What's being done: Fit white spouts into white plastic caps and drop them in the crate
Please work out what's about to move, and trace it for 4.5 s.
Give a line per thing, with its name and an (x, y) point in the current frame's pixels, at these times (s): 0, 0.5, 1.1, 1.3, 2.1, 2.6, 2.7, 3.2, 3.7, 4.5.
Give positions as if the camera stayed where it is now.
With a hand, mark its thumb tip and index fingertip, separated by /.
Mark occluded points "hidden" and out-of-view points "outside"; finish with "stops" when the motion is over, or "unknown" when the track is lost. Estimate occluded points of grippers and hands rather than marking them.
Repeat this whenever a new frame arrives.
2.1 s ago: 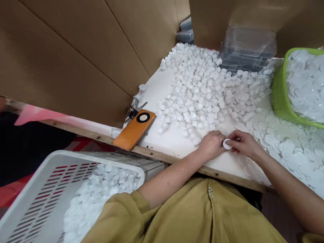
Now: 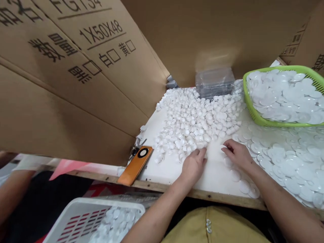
white round plastic cap: (224, 147) (211, 162) (210, 160) (211, 161) (211, 160) (211, 160) (211, 160) (212, 161) stops
left hand: (203, 160)/(205, 152) (212, 164)/(212, 161) (212, 166)/(210, 163) (212, 166)/(208, 162) (211, 167)/(208, 163) (212, 166)/(209, 163) (212, 164)/(208, 163) (213, 163)/(210, 161) (213, 167)/(209, 163) (215, 167)/(210, 162)
right hand: (223, 148)/(224, 149) (212, 161)/(213, 161) (210, 160)/(213, 158) (211, 160)/(213, 158) (209, 159)/(215, 158) (207, 159)/(215, 158) (207, 159)/(215, 158) (209, 160)/(215, 158) (208, 162)/(215, 160) (211, 163)/(217, 160)

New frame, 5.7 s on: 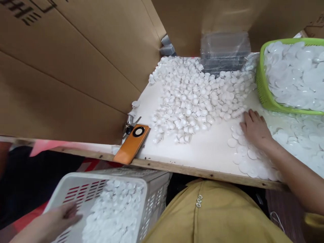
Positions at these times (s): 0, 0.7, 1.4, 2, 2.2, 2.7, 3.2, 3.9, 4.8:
white round plastic cap: hidden hidden (231, 143) (213, 151) (211, 153) (216, 147) (212, 153) (211, 150) hidden
left hand: (81, 218)/(65, 229) (204, 133)/(206, 128) (212, 153)/(212, 144) (215, 155)/(211, 150) (216, 157)/(211, 150) (214, 155)/(212, 149) (214, 154)/(211, 150) (213, 156)/(209, 148) (100, 215)/(85, 223)
right hand: (242, 123)/(245, 113) (237, 140)/(233, 138) (231, 143)/(230, 144) (210, 150)/(214, 150) (210, 151)/(214, 151) (212, 147)/(218, 146) (210, 152)/(216, 151) (210, 150)/(215, 147) (238, 134)/(241, 131)

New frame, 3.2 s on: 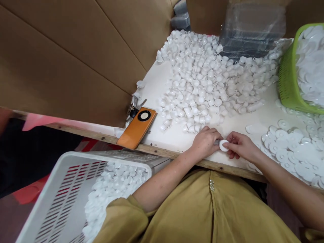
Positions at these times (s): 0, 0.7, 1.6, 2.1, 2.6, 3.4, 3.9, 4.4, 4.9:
white round plastic cap: hidden hidden hidden (251, 127) (249, 129) (226, 134) (224, 138) hidden hidden
left hand: (224, 147)/(222, 142) (224, 148)/(219, 140) (103, 195)/(88, 201) (211, 127)/(213, 124) (229, 138)/(230, 132) (230, 139)/(225, 136) (224, 142)/(223, 137) (103, 175)/(99, 175) (228, 136)/(229, 127)
right hand: (222, 144)/(228, 143) (221, 142)/(226, 139) (252, 129)/(254, 126) (250, 128)/(251, 125) (247, 130)/(247, 131) (225, 134)/(231, 132) (228, 129)/(233, 130) (248, 110)/(246, 111) (252, 122)/(250, 119)

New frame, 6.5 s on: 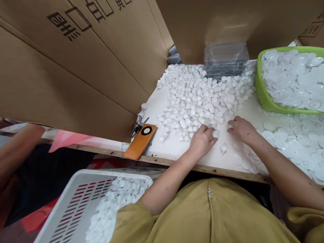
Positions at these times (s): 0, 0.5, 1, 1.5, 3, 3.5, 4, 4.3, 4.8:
white plastic spout: (224, 148) (224, 148) (224, 148) (224, 148) (224, 148) (224, 148) (224, 148) (224, 148) (216, 136)
white plastic spout: (216, 134) (210, 139) (211, 141) (216, 137) hidden hidden hidden hidden hidden
white round plastic cap: hidden hidden hidden hidden (224, 136) (217, 135) hidden hidden hidden
left hand: (215, 139)/(214, 131) (210, 135)/(212, 136) (211, 144)/(213, 138) (215, 142)/(215, 135) (227, 136)/(219, 136) (217, 136)/(213, 138) (129, 172)/(128, 171) (221, 154)/(224, 145) (215, 140)/(216, 133)
right hand: (231, 129)/(231, 128) (224, 132)/(222, 128) (217, 126)/(212, 123) (241, 139)/(241, 139) (222, 136)/(226, 134) (228, 133)/(229, 134) (246, 151)/(245, 143) (245, 143)/(248, 143) (221, 136)/(223, 134)

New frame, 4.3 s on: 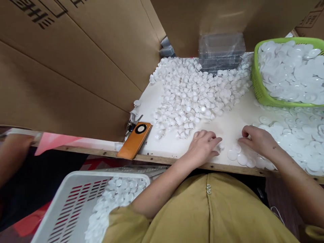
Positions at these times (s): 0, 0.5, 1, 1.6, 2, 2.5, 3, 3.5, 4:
white plastic spout: (221, 146) (212, 132) (211, 134) hidden hidden hidden hidden hidden hidden
white round plastic cap: hidden (217, 130) (216, 133) (214, 132) (215, 132) (185, 134) hidden hidden hidden
white plastic spout: hidden hidden hidden hidden hidden hidden hidden (210, 140) (218, 144)
white round plastic cap: hidden hidden hidden hidden hidden hidden hidden (236, 144) (220, 142)
left hand: (218, 150)/(220, 141) (212, 136)/(213, 130) (214, 136)/(213, 132) (216, 136)/(212, 133) (216, 134)/(211, 132) (185, 138)/(179, 139) (120, 177)/(118, 176) (208, 143)/(209, 139) (220, 147)/(216, 142)
right hand: (241, 138)/(244, 138) (217, 132)/(220, 130) (213, 131)/(217, 131) (211, 133)/(217, 130) (211, 133)/(217, 129) (232, 102)/(232, 97) (224, 117)/(222, 113) (238, 147)/(236, 143) (223, 145)/(219, 145)

